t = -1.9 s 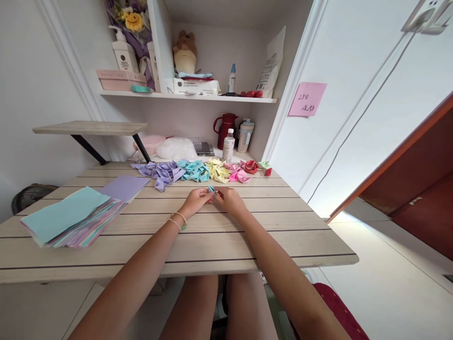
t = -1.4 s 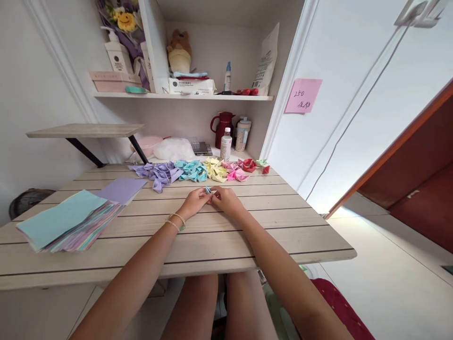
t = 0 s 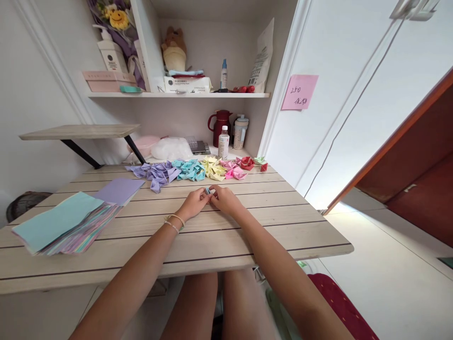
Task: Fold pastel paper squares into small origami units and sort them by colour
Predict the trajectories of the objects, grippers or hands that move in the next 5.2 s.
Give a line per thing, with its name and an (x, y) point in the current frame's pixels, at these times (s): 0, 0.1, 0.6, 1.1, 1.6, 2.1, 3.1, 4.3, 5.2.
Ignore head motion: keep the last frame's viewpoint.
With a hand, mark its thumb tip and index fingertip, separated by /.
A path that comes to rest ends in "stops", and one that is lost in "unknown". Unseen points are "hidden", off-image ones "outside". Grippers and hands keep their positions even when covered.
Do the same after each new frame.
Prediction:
left hand: (213, 196)/(209, 200) (213, 196)/(209, 200) (214, 201)/(211, 203) (211, 196)/(211, 199) (209, 196)/(213, 197) (209, 192)/(210, 187) (212, 198)/(211, 192) (214, 205)/(214, 198) (215, 207)/(214, 199)

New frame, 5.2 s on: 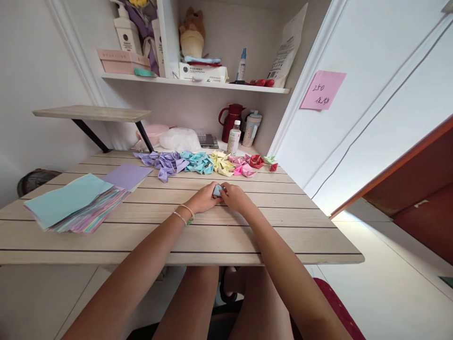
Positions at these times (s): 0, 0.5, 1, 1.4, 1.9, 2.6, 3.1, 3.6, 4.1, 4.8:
left hand: (222, 201)/(223, 193) (221, 201)/(224, 193) (220, 204)/(225, 193) (219, 203)/(226, 192) (218, 202)/(223, 193) (219, 202)/(224, 192) (221, 202)/(225, 191) (223, 196)/(223, 180) (220, 188)/(220, 185) (216, 183)/(219, 184)
right hand: (222, 192)/(220, 189) (223, 194)/(222, 191) (223, 198)/(223, 196) (222, 197)/(222, 195) (223, 197)/(222, 195) (223, 197)/(222, 194) (223, 196)/(221, 193) (220, 187)/(220, 189) (222, 184)/(221, 185) (220, 189)/(216, 179)

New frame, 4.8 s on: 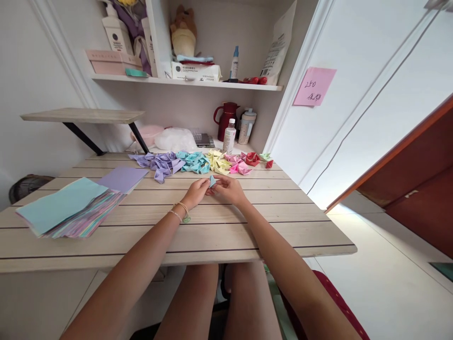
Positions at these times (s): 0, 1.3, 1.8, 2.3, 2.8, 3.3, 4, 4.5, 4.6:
small light blue origami unit: (212, 182) (215, 186) (213, 183) (216, 180) (207, 180) (211, 182) (203, 162) hidden hidden
left hand: (212, 183)/(215, 183) (215, 191)/(219, 185) (215, 186)/(215, 181) (213, 183)/(213, 176) (210, 182)/(207, 178) (209, 180)/(206, 180) (197, 173)/(197, 175) (203, 179)/(201, 178) (202, 179)/(201, 179)
right hand: (216, 188)/(212, 179) (221, 187)/(220, 186) (219, 187)/(218, 188) (220, 182)/(220, 180) (214, 183)/(215, 173) (212, 187)/(212, 185) (211, 165)/(211, 163) (107, 202)/(84, 193) (98, 204)/(90, 207)

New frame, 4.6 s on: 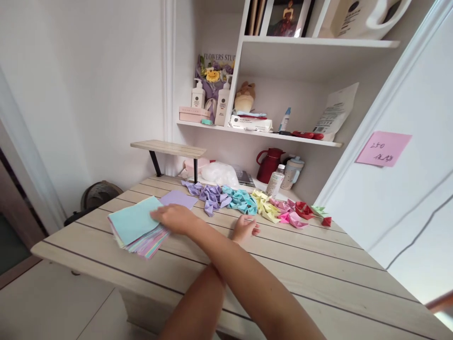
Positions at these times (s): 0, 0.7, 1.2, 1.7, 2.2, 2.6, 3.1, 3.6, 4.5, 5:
light blue paper square: (136, 219) (261, 219) (272, 229) (275, 215) (273, 217) (271, 218) (276, 226) (269, 221) (277, 222) (271, 224)
left hand: (257, 221)/(253, 219) (260, 222)/(254, 207) (266, 232)/(264, 221) (262, 218)/(257, 220) (261, 219)/(256, 220) (260, 218)/(256, 213) (270, 228)/(268, 225) (269, 227)/(262, 222) (274, 234)/(270, 222) (269, 226)/(264, 221)
right hand: (166, 222)/(159, 223) (278, 221)/(270, 217) (287, 238)/(282, 232) (288, 227)/(284, 229) (288, 226)/(282, 227) (284, 227)/(279, 214) (283, 230)/(279, 233) (275, 234)/(271, 234) (283, 229)/(277, 230) (280, 229)/(272, 230)

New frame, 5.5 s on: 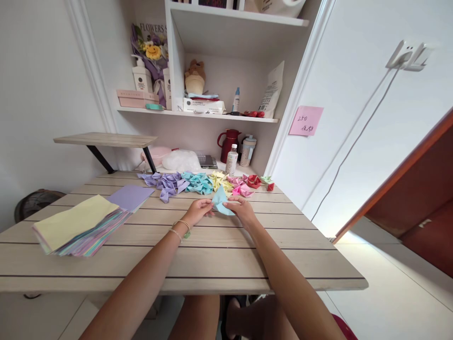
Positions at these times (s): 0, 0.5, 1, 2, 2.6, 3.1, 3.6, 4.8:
light blue paper square: (221, 201) (221, 203) (223, 209) (215, 214) (217, 212) stops
right hand: (225, 204)/(227, 200) (227, 200)/(221, 200) (221, 208)/(218, 204) (223, 213)/(214, 204) (218, 214)/(217, 212) (220, 212)/(219, 207) (217, 218)/(217, 209) (218, 218)/(218, 213)

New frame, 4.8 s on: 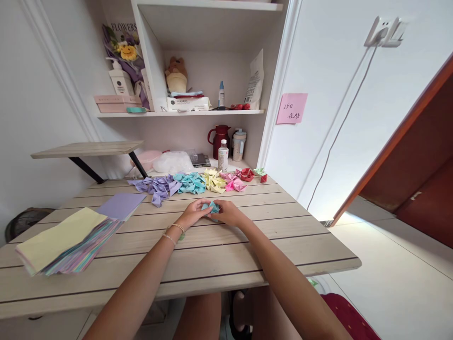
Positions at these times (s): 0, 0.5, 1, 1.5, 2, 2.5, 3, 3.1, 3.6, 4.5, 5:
right hand: (210, 217)/(211, 212) (212, 217)/(212, 213) (208, 212)/(210, 205) (209, 209)/(210, 209) (211, 207)/(213, 211) (211, 208)/(214, 214) (213, 210)/(216, 216) (213, 210)/(215, 215) (213, 210)/(213, 215) (214, 203)/(215, 206) (215, 203)/(215, 204)

